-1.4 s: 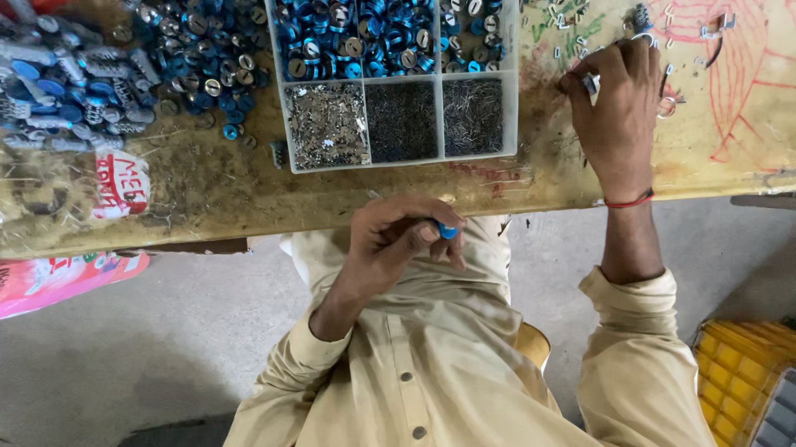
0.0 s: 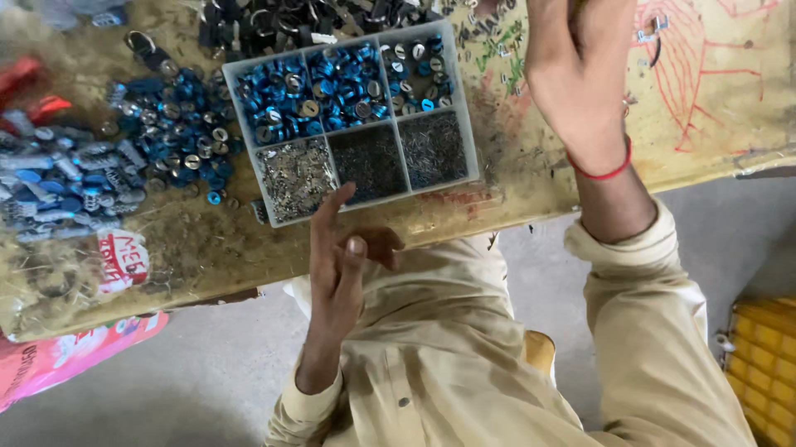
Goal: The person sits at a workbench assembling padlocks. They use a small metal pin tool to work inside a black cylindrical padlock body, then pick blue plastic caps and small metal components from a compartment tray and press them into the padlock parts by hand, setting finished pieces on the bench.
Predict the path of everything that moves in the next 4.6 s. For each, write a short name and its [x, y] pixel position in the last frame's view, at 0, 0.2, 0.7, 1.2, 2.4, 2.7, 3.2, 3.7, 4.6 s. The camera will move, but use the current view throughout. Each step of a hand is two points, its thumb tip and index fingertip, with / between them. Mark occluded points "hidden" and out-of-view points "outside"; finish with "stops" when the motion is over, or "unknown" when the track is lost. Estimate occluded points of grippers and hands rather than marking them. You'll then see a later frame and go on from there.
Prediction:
small lock cylinder with blue cap: hidden hidden hidden hidden [414, 257] [388, 264] [387, 263] [330, 236] [237, 215]
metal key tool with black head: hidden [568, 64] [568, 64] [699, 16] [448, 254] [523, 221] [439, 268] hidden hidden
left hand: [354, 239]/[349, 192] [359, 236]/[359, 201] [400, 249]/[404, 212] [410, 260]/[420, 233] [431, 266]/[435, 237] [388, 271]/[401, 250] [385, 269]/[395, 251] [332, 245]/[341, 224] [233, 232]/[228, 209]

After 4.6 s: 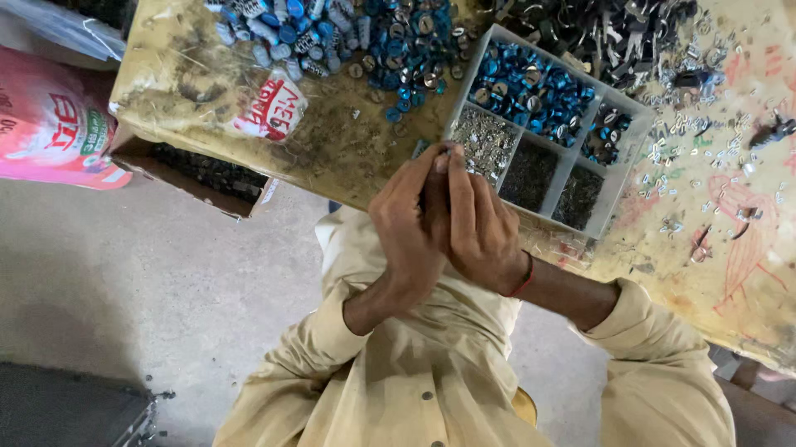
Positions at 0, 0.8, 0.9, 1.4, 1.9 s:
small lock cylinder with blue cap: [444, 150] [473, 194] [487, 212] [496, 246] [517, 272]
metal key tool with black head: hidden [518, 236] [550, 237] [679, 243] [682, 222]
left hand: [437, 162]/[441, 141] [456, 192]/[481, 188] [474, 207]/[497, 203] [497, 244]/[501, 243] [515, 270]/[521, 270]
right hand: [448, 185]/[452, 150] [491, 219]/[496, 185] [497, 232]/[501, 205] [651, 221]/[668, 208] [611, 171]/[611, 165]

